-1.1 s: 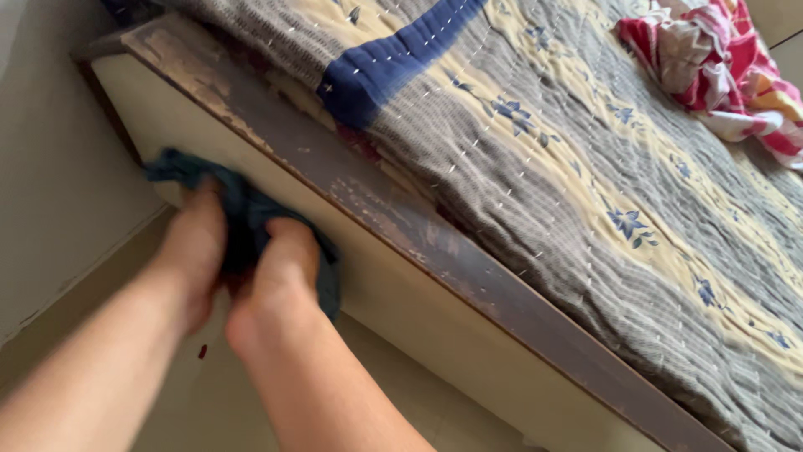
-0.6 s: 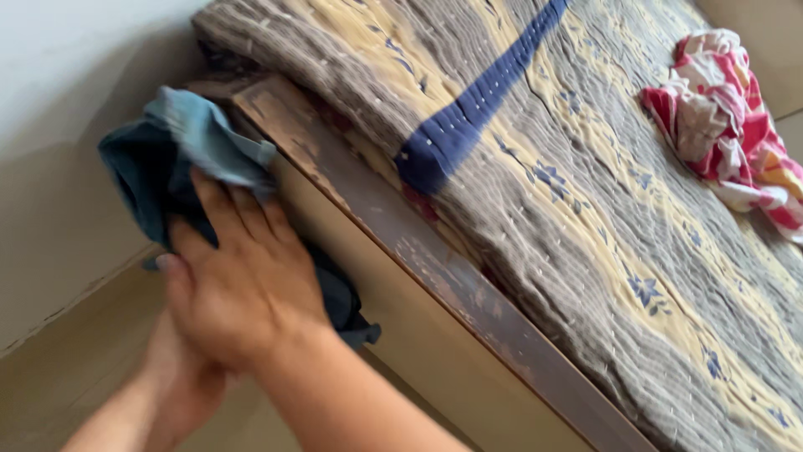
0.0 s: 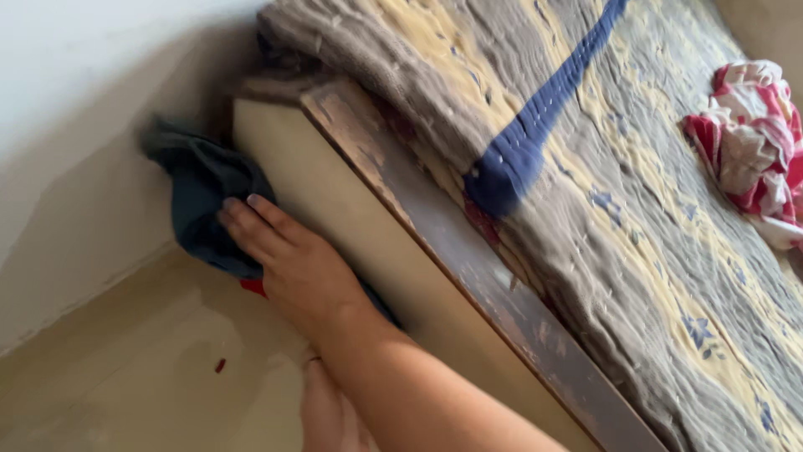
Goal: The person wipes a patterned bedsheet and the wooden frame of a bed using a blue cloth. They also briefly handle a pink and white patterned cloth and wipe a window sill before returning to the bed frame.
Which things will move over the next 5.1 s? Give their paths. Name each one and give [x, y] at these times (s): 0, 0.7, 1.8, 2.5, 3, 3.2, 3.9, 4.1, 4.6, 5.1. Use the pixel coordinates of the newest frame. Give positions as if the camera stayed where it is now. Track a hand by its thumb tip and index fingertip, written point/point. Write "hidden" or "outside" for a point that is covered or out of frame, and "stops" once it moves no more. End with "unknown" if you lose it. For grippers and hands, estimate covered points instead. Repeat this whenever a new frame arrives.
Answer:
blue cloth: [216, 201] [249, 103] [271, 216] [343, 288] [425, 335] [376, 258] [433, 322] [431, 335] [373, 249] [395, 317]
left hand: [314, 317]/[345, 298] [335, 172]/[329, 177] [363, 278]/[357, 251] [438, 320]/[429, 290] [476, 388]/[450, 352] [447, 334]/[425, 301] [432, 402]/[447, 340] [411, 404]/[413, 337] [397, 314]/[355, 270] [452, 361]/[412, 340]
right hand: [284, 275]/[269, 234] [313, 161]/[306, 131] [344, 276]/[347, 249] [418, 332]/[411, 301] [481, 392]/[483, 370] [424, 324]/[407, 304] [482, 378]/[449, 330] [473, 391]/[446, 347] [418, 291]/[395, 265] [445, 354]/[436, 330]

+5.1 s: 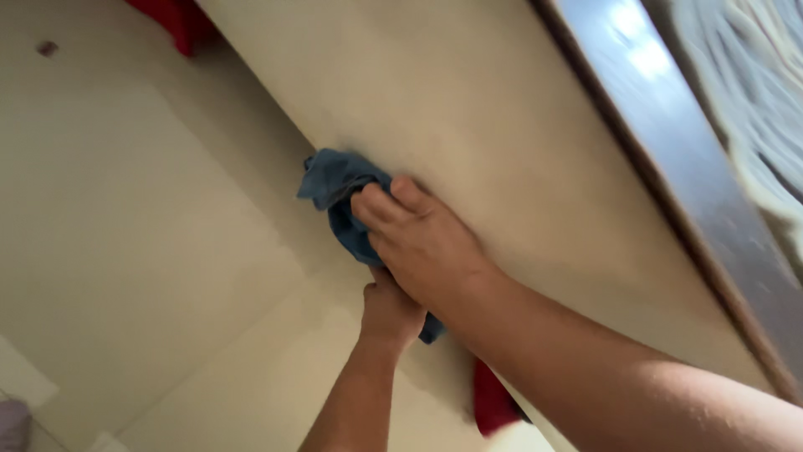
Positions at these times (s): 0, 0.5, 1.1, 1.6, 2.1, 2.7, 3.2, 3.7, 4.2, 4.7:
blue cloth: [349, 211] [433, 340] [455, 210] [518, 315] [446, 303] [443, 352] [506, 400] outside outside outside
left hand: [433, 273]/[383, 248] [477, 417]/[432, 340] [431, 300]/[406, 234] [500, 397]/[470, 337] [409, 361]/[386, 318] outside/[460, 394] outside/[532, 438] outside outside outside
right hand: [410, 255]/[399, 224] [488, 372]/[466, 332] [513, 231]/[493, 178] [594, 362]/[569, 310] [502, 355]/[491, 315] [474, 409]/[474, 380] outside/[540, 413] outside outside outside

